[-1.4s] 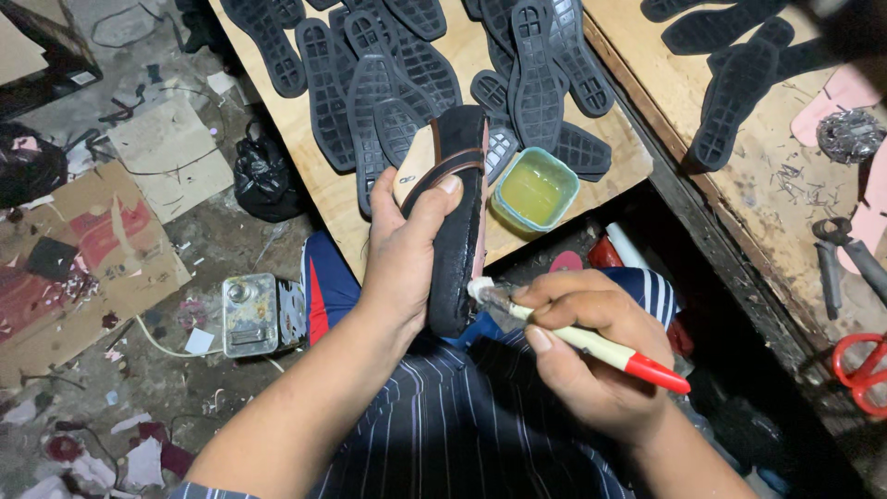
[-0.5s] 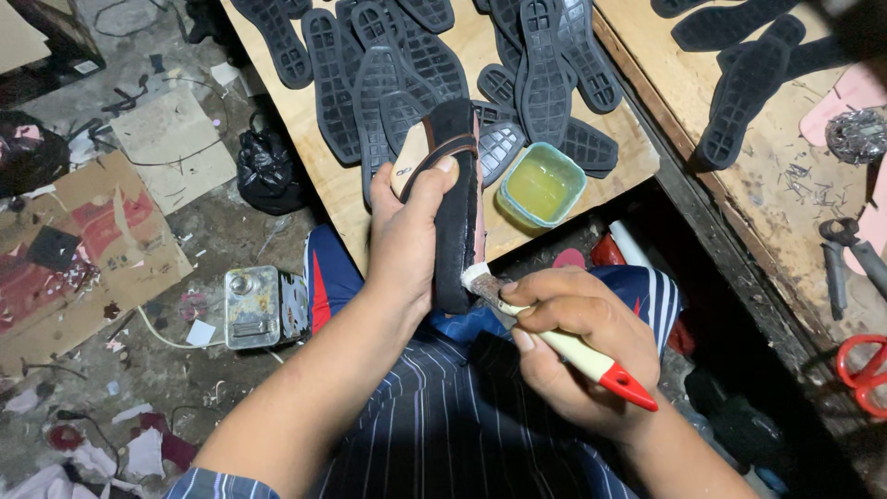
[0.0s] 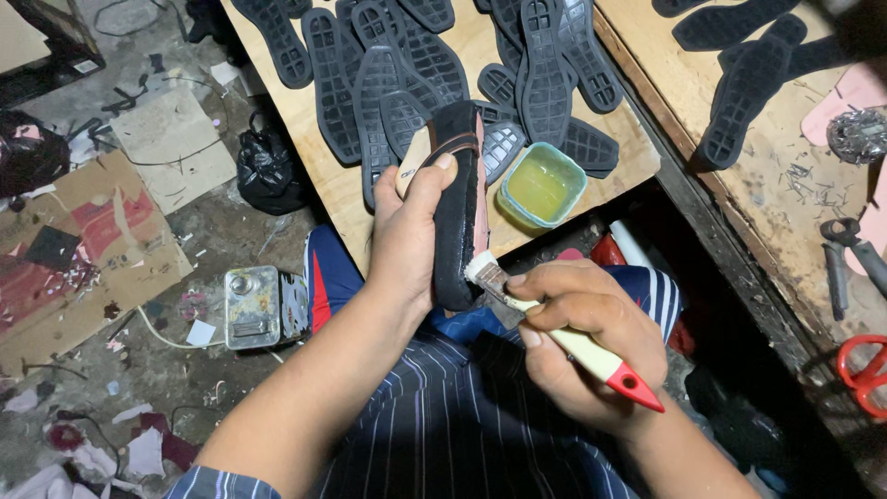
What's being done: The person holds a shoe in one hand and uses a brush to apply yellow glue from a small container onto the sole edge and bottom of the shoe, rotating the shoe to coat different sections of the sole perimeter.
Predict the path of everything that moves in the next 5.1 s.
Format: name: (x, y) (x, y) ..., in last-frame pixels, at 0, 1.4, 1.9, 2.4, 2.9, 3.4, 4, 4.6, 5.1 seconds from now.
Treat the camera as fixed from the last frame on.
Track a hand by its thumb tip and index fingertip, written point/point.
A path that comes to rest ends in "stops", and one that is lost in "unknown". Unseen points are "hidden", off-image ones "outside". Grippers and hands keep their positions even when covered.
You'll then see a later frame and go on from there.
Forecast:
black shoe with brown straps and pink underside: (453, 204) (429, 187) (443, 204) (445, 207) (443, 207) (450, 215) (454, 246) (390, 252) (389, 252)
cream brush with red-tipped handle: (565, 334) (602, 315) (538, 318) (539, 325) (543, 324) (546, 308) (575, 270) (639, 194) (585, 191)
left hand: (442, 162)/(402, 163) (397, 135)/(432, 129) (404, 161)/(459, 123) (407, 160)/(456, 129) (408, 159)/(458, 130) (419, 170)/(479, 136) (396, 224)/(466, 192) (328, 219)/(428, 198) (353, 214)/(432, 201)
right hand: (525, 331)/(539, 314) (569, 318)/(587, 294) (514, 324)/(535, 299) (520, 336)/(531, 313) (522, 332)/(535, 310) (514, 316)/(535, 298) (535, 280)/(540, 256) (634, 175)/(647, 167) (578, 189)/(586, 162)

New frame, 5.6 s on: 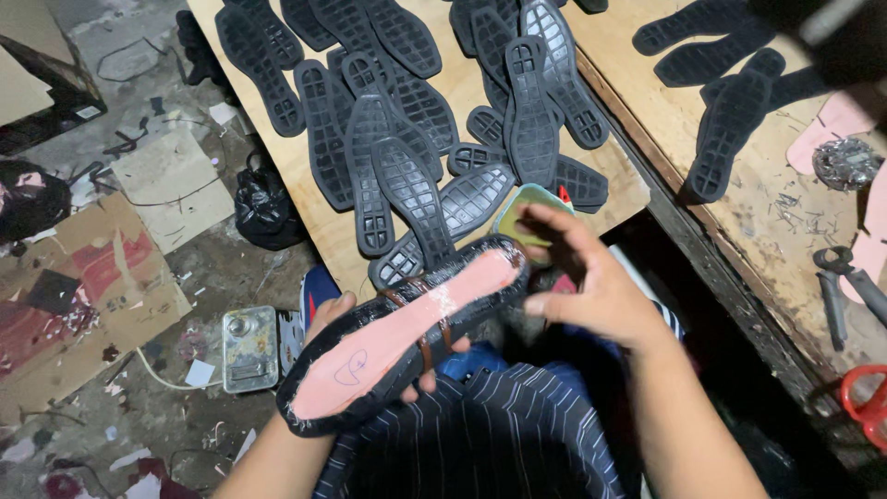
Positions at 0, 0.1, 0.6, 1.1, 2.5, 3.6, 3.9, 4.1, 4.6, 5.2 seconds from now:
black shoe with brown straps and pink underside: (403, 333) (416, 331) (446, 218) (458, 195) (415, 239) (424, 246) (461, 244) (481, 252) stops
cream brush with red-tipped handle: (567, 211) (567, 211) (567, 211) (567, 211) (578, 225) (576, 243) (655, 295) (619, 355) (612, 357) (599, 361)
left hand: (348, 288)/(443, 310) (352, 281)/(447, 320) (365, 210)/(439, 194) (385, 151)/(468, 159) (361, 187)/(432, 198) (395, 184)/(444, 201) (455, 183)/(496, 205) (483, 188)/(521, 214) (481, 187)/(521, 218) (478, 190)/(508, 216)
right hand: (539, 308)/(539, 217) (519, 340)/(507, 243) (465, 310)/(541, 262) (453, 342)/(510, 282) (572, 238)/(590, 218) (560, 250)/(571, 237) (611, 306)/(613, 284) (571, 365)/(580, 335) (558, 356)/(563, 331) (545, 357)/(547, 335)

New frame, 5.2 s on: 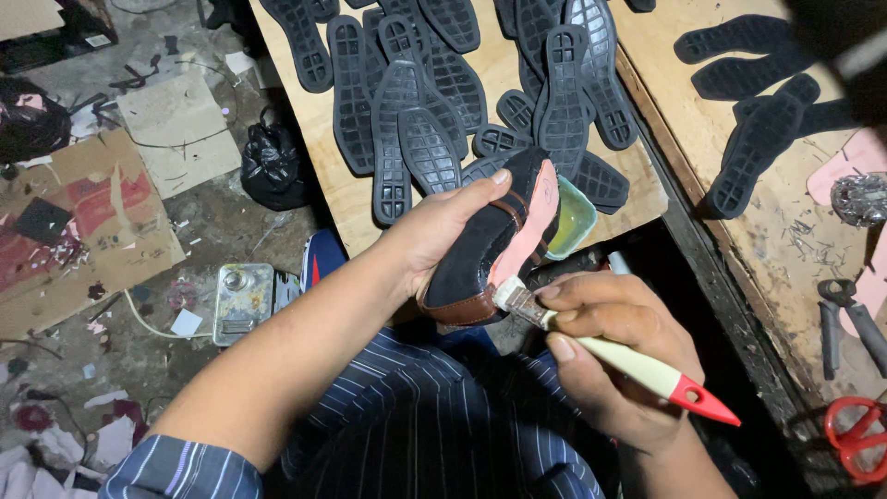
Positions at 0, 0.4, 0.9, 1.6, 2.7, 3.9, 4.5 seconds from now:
cream brush with red-tipped handle: (615, 352) (602, 346) stops
left hand: (505, 172)/(529, 203) (505, 171)/(525, 198) (500, 176)/(532, 212) (494, 177)/(535, 214) (501, 184)/(535, 218) (492, 185)/(529, 220) (491, 184)/(530, 217)
right hand: (556, 344)/(563, 322) (546, 334)/(559, 313) (544, 333)/(557, 312) (552, 328)/(564, 316) (545, 327)/(561, 310) stops

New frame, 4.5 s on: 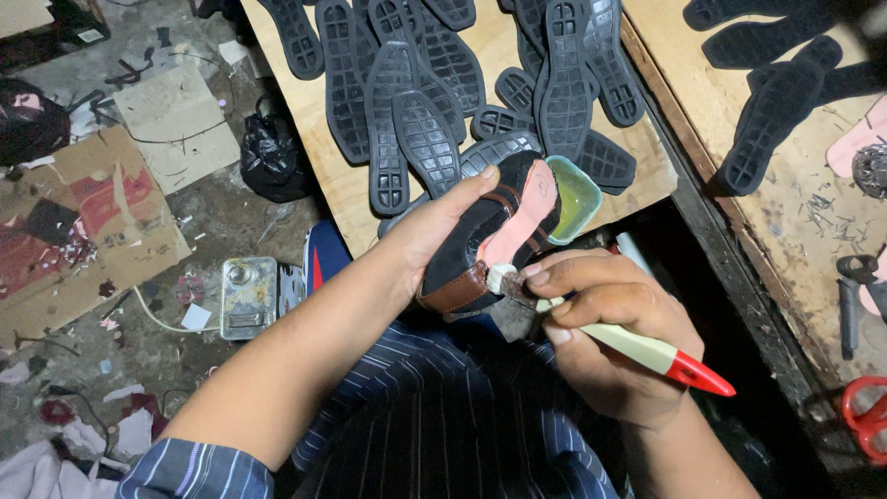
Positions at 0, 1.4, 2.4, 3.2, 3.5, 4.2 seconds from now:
black shoe with brown straps and pink underside: (491, 236) (487, 232) (485, 234) (486, 229) (491, 231) (434, 256)
cream brush with red-tipped handle: (610, 331) (616, 331) (600, 335) (606, 336) (602, 301) (653, 208)
left hand: (490, 168)/(532, 202) (490, 168)/(509, 193) (486, 169)/(504, 193) (479, 172)/(504, 194) (482, 182)/(509, 182) (396, 239)/(446, 202)
right hand: (545, 315)/(561, 311) (551, 323)/(576, 306) (540, 316)/(559, 308) (550, 321)/(570, 311) (539, 304)/(557, 293) (629, 202)/(643, 190)

